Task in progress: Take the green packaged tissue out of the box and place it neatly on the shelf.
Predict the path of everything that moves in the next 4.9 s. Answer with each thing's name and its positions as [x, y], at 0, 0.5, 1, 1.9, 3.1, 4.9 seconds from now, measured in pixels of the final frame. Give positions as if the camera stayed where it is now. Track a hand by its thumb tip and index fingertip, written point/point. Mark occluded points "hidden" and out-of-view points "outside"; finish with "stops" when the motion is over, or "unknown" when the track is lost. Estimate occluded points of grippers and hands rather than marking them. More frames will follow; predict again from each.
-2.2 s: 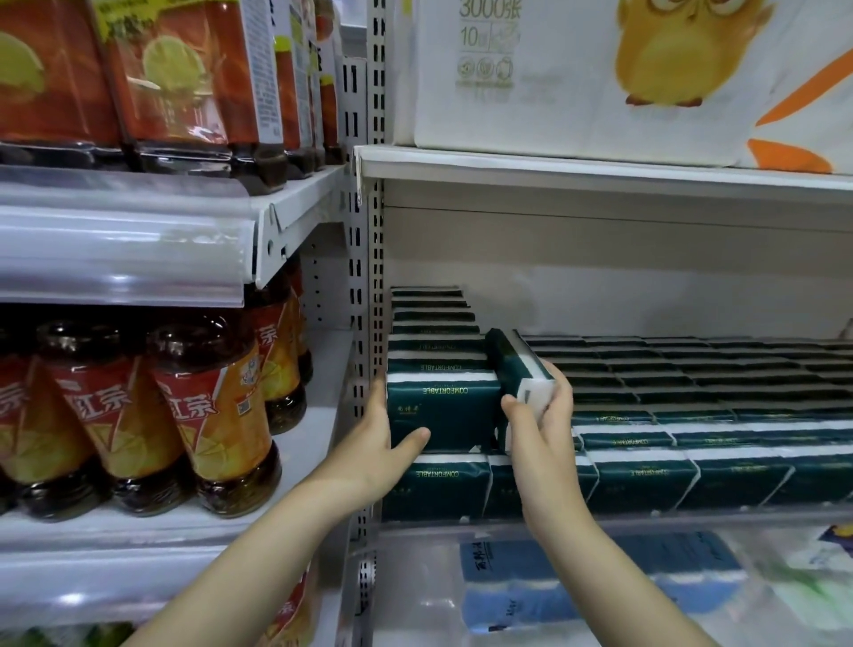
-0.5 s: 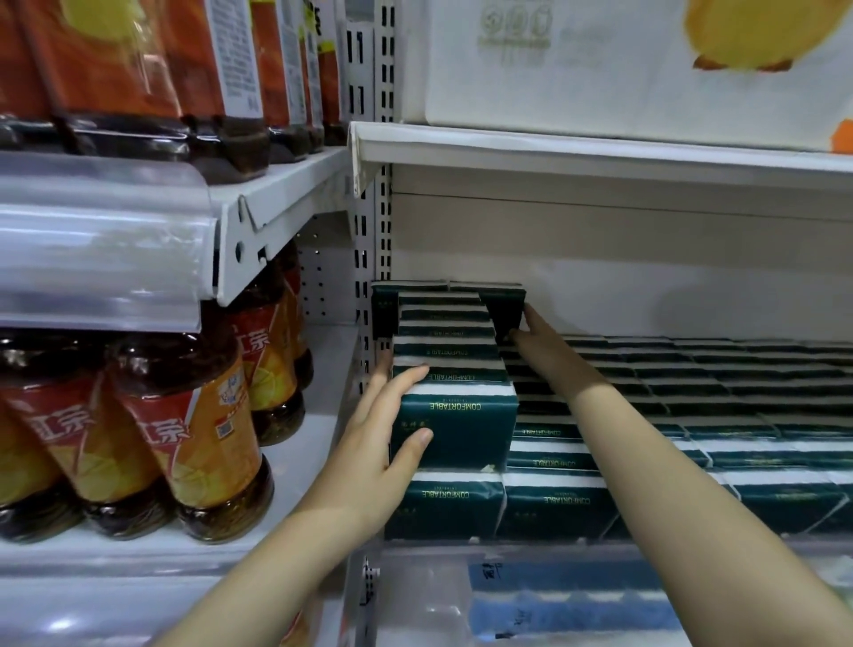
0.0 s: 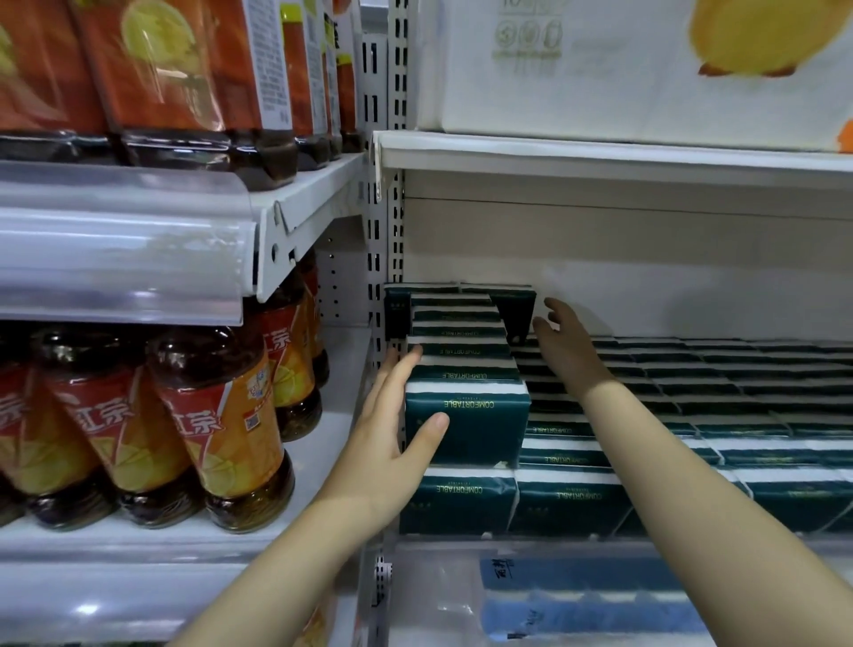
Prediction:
left hand: [451, 412]/[428, 340] [452, 311]/[449, 279] [432, 273]/[409, 260] [429, 270]/[406, 276] [739, 336]/[675, 287] outside
right hand: [538, 315]/[544, 295] [555, 295]/[551, 277] [511, 300]/[512, 278] [546, 285]/[541, 282] [802, 341]/[782, 302] outside

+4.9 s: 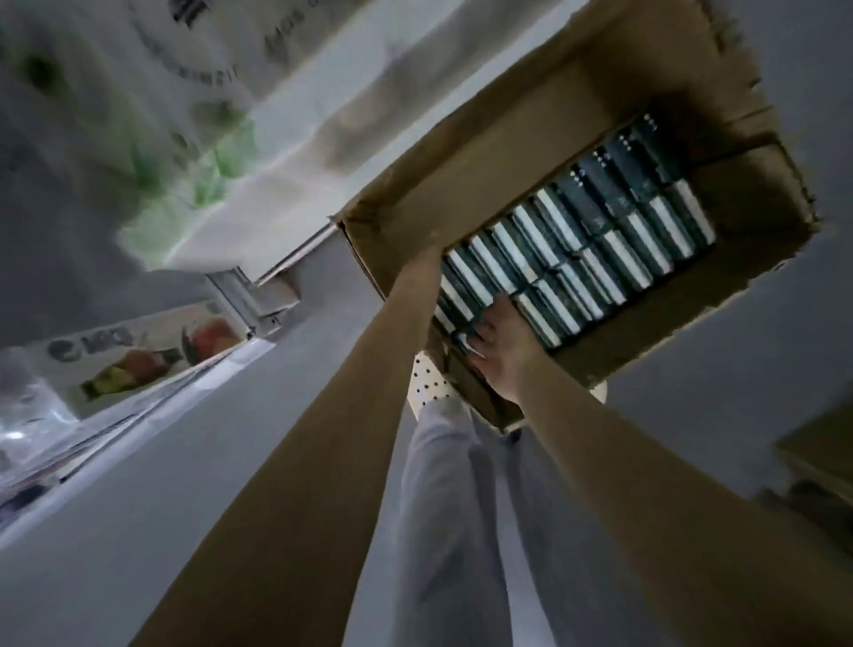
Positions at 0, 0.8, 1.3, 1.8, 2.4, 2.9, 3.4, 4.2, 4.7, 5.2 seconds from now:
green tissue pack: [460, 296] [460, 296] [464, 296] [458, 287] [571, 236] hidden hidden hidden hidden hidden
green tissue pack: [446, 313] [446, 313] [449, 315] [449, 313] [545, 309] hidden hidden hidden hidden hidden

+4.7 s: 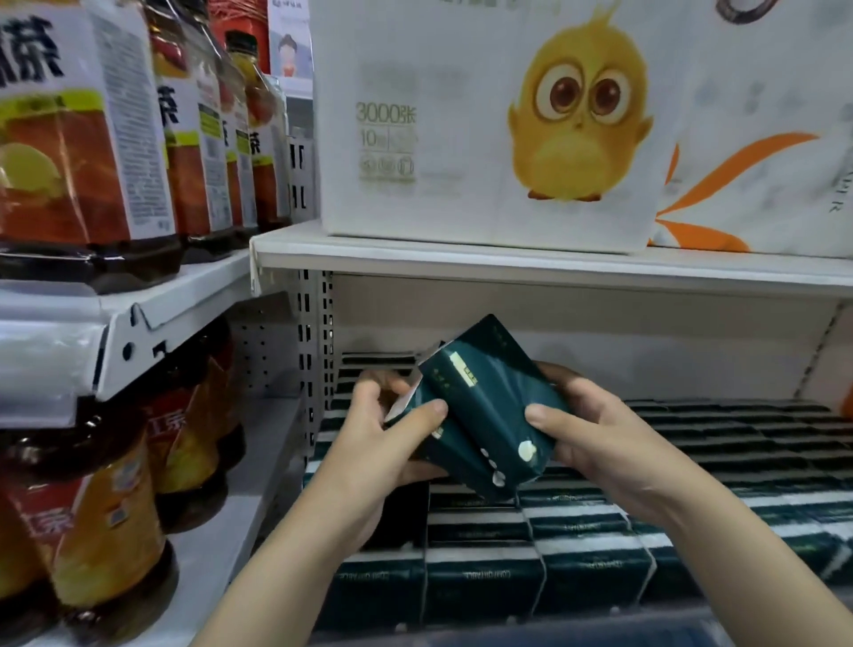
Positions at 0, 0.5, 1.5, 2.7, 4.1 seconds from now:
green tissue pack: [492, 398] [494, 393] [458, 384] stops
green tissue pack: [446, 442] [385, 360] [404, 347] [463, 406] [522, 448]
left hand: [440, 406]/[416, 393] [358, 371]/[341, 375] [374, 358]/[353, 347] [404, 430]/[407, 403] outside
right hand: [524, 415]/[513, 371] [528, 395]/[515, 371] [469, 345]/[464, 335] [464, 407]/[488, 374] outside

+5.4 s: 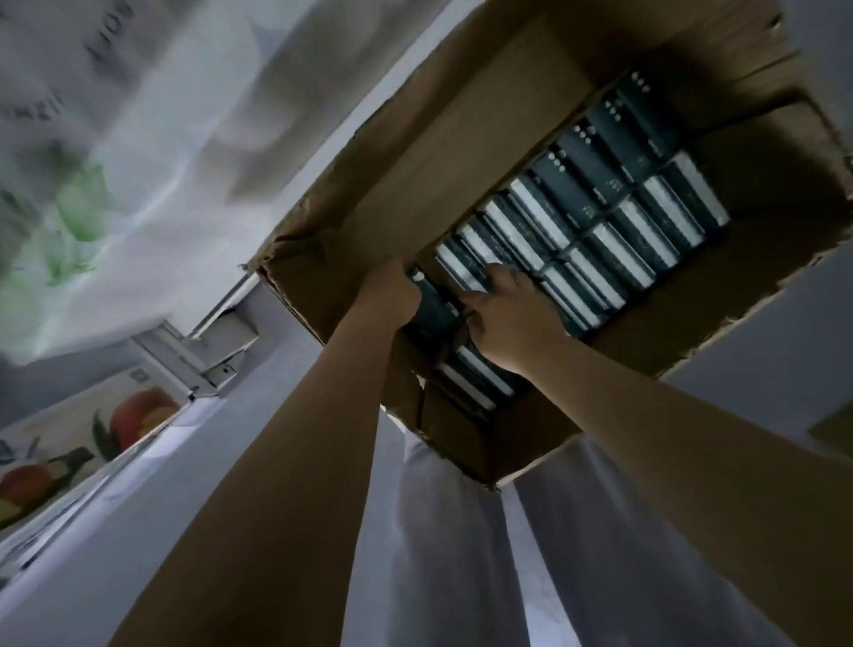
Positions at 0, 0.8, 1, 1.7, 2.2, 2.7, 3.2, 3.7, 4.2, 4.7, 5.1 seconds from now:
green tissue pack: [462, 268] [478, 265] [524, 253] hidden hidden hidden hidden hidden hidden hidden hidden
left hand: [402, 284]/[399, 262] [425, 300]/[393, 273] [415, 298]/[367, 274] unknown
right hand: [469, 311]/[461, 283] [497, 314]/[498, 291] [556, 289]/[595, 269] unknown

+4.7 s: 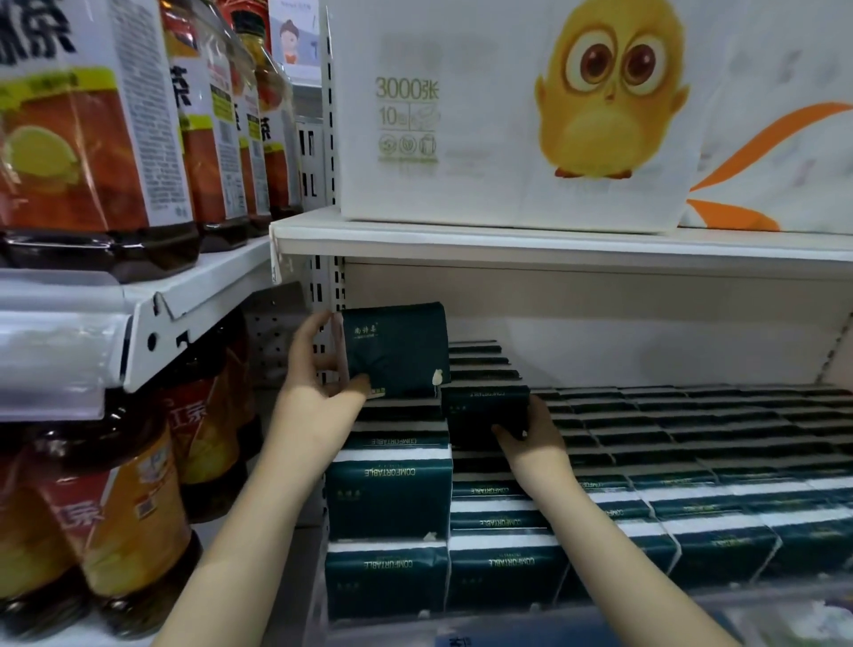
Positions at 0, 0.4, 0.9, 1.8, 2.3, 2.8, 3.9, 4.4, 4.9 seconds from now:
green tissue pack: [393, 351] [405, 353] [437, 362] [492, 431] [487, 431] [487, 430] stops
green tissue pack: [486, 415] [485, 415] [479, 387] stops
left hand: [363, 373]/[337, 307] [377, 372]/[353, 314] [396, 379]/[368, 307] [403, 400]/[413, 374] [405, 402]/[417, 384] [398, 395]/[415, 382] outside outside outside
right hand: [492, 425]/[511, 395] [505, 398]/[527, 376] [469, 374]/[467, 347] [512, 449]/[529, 401] [496, 447]/[529, 386] [503, 426]/[537, 385] outside outside outside

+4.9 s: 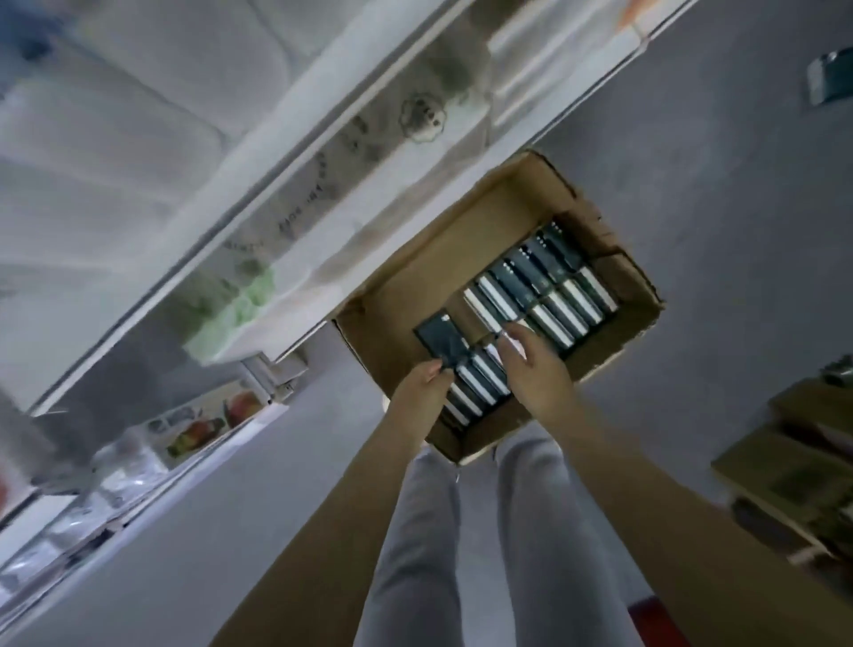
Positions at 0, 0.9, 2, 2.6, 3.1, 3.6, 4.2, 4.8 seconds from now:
left hand: [449, 368]/[450, 365] [443, 345]/[437, 316] unknown
right hand: [500, 337]/[497, 331] [490, 337]/[494, 304] unknown

